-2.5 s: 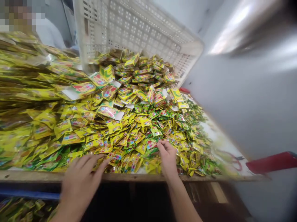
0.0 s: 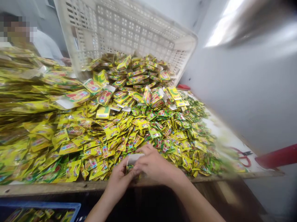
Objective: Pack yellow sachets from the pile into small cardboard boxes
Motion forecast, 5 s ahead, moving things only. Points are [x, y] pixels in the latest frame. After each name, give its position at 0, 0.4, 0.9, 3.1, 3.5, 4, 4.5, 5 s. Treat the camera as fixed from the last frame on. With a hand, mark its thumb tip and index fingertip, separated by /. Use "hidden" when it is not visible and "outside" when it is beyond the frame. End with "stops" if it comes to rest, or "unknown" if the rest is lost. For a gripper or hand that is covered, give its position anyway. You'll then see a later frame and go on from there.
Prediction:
small yellow cardboard box: [103, 112] [103, 112] [103, 112] [103, 112] [105, 106] [133, 152] [140, 162] [137, 163]
bunch of yellow-green sachets: hidden hidden hidden [142, 122] [149, 135] [146, 136] [146, 146] [138, 159]
left hand: [141, 166]/[140, 157] [131, 164]/[136, 157] [133, 158]/[132, 152] [87, 131]/[87, 130] [108, 105]/[106, 108] [132, 149]/[134, 145] [137, 159]/[140, 155] [138, 174]/[141, 158]
right hand: [135, 168]/[135, 170] [140, 165]/[139, 161] [137, 156]/[137, 153] [144, 128]/[141, 122] [147, 135]/[148, 133] [142, 136]/[142, 133] [146, 147]/[146, 150] [144, 157]/[143, 159]

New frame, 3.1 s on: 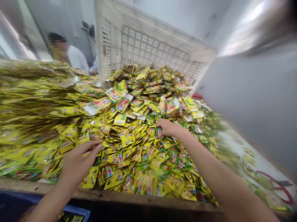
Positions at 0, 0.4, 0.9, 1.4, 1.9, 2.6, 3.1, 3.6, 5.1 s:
small yellow cardboard box: [120, 119] [122, 113] [148, 163] [154, 175] [152, 176] [159, 181] [154, 187] [154, 179] hidden
bunch of yellow-green sachets: [158, 132] [166, 147] [164, 149] [163, 160] [154, 172] hidden hidden hidden hidden
left hand: [108, 138]/[107, 137] [127, 113]/[124, 115] [149, 161]/[150, 157] [153, 172]/[156, 168] [156, 191]/[157, 172] [155, 175]/[158, 171] [162, 189]/[163, 171] [156, 170]/[155, 163] unknown
right hand: [160, 138]/[157, 132] [164, 148]/[165, 145] [160, 148]/[160, 145] [163, 160]/[163, 164] [160, 171]/[160, 174] [167, 171]/[162, 171] [160, 193]/[157, 181] [163, 169]/[160, 166] [189, 158]/[191, 156]

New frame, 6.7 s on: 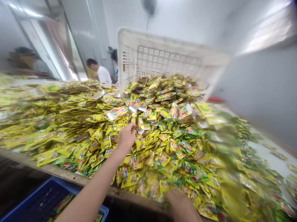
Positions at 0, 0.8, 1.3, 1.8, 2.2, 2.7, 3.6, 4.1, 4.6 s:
small yellow cardboard box: [134, 120] [169, 186] [169, 186] [169, 186] [170, 187] [168, 188] [140, 191] hidden hidden
bunch of yellow-green sachets: [166, 192] [176, 177] [174, 179] hidden hidden hidden hidden hidden hidden
bunch of yellow-green sachets: hidden hidden hidden hidden hidden hidden [190, 164] [168, 184] [169, 181]
left hand: [137, 131]/[141, 128] [173, 185]/[172, 184] [174, 187]/[170, 187] [171, 184]/[173, 173] [167, 181]/[169, 174] [165, 179]/[166, 172] [146, 179]/[143, 167] unknown
right hand: [176, 206]/[165, 203] [178, 175]/[175, 169] [176, 179]/[173, 174] [173, 181]/[170, 182] [177, 184]/[172, 179] [172, 179]/[171, 176] [188, 163]/[190, 160] [169, 187]/[169, 188] [167, 184]/[171, 180]

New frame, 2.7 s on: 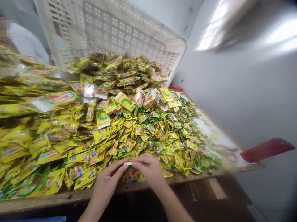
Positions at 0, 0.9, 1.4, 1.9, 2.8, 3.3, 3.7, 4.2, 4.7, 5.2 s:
small yellow cardboard box: [130, 172] [95, 188] hidden hidden hidden hidden hidden hidden hidden hidden
small yellow cardboard box: [91, 111] [91, 111] [91, 111] [91, 111] [91, 111] [88, 112] [107, 139] [136, 162] [130, 165] [127, 167]
bunch of yellow-green sachets: hidden [151, 145] [131, 169] [131, 166] [132, 169] [133, 174] [135, 163] [147, 157] [137, 159] [130, 162]
left hand: [128, 165]/[130, 159] [103, 173]/[100, 162] unknown
right hand: [134, 163]/[133, 161] [151, 145]/[152, 142] [133, 171]/[132, 172] [129, 169]/[134, 164] [131, 171]/[133, 170] [130, 177]/[130, 173] [137, 164]/[137, 161] [146, 156]/[146, 154] [139, 159]/[138, 155] [134, 160]/[129, 159]

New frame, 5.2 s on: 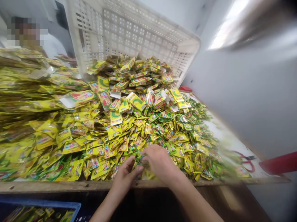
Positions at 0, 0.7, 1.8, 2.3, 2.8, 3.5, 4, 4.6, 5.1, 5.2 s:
small yellow cardboard box: [116, 118] [116, 118] [116, 118] [116, 118] [116, 118] [116, 118] [115, 118] [136, 147] [143, 162] [143, 164]
bunch of yellow-green sachets: hidden hidden hidden [160, 134] [156, 141] [150, 150] [155, 151] [151, 143] [149, 154] [148, 158]
left hand: [143, 166]/[143, 158] [142, 167]/[143, 158] [140, 168]/[143, 164] unknown
right hand: [144, 157]/[140, 156] [142, 166]/[142, 162] [147, 167]/[143, 164] [161, 137]/[158, 130] [158, 141]/[165, 145] [151, 153]/[152, 151] [154, 153]/[152, 152] [153, 145]/[151, 141] [152, 156]/[148, 154] [151, 161]/[146, 160]

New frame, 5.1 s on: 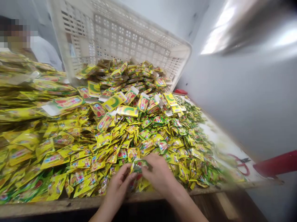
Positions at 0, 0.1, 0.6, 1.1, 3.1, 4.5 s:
small yellow cardboard box: [135, 173] [134, 175] [130, 174] [129, 177] hidden hidden
small yellow cardboard box: [128, 111] [128, 111] [128, 111] [128, 111] [128, 111] [127, 177]
bunch of yellow-green sachets: hidden hidden hidden hidden [147, 147] [131, 167]
left hand: [136, 172]/[139, 166] [137, 176]/[139, 167] [132, 177]/[134, 168] [126, 171]/[128, 164] [103, 133]/[105, 124] [129, 183]/[130, 174]
right hand: [144, 167]/[139, 164] [142, 172]/[137, 172] [137, 170]/[135, 173] [133, 166]/[131, 165] [147, 147]/[152, 144] [135, 175]/[128, 177]

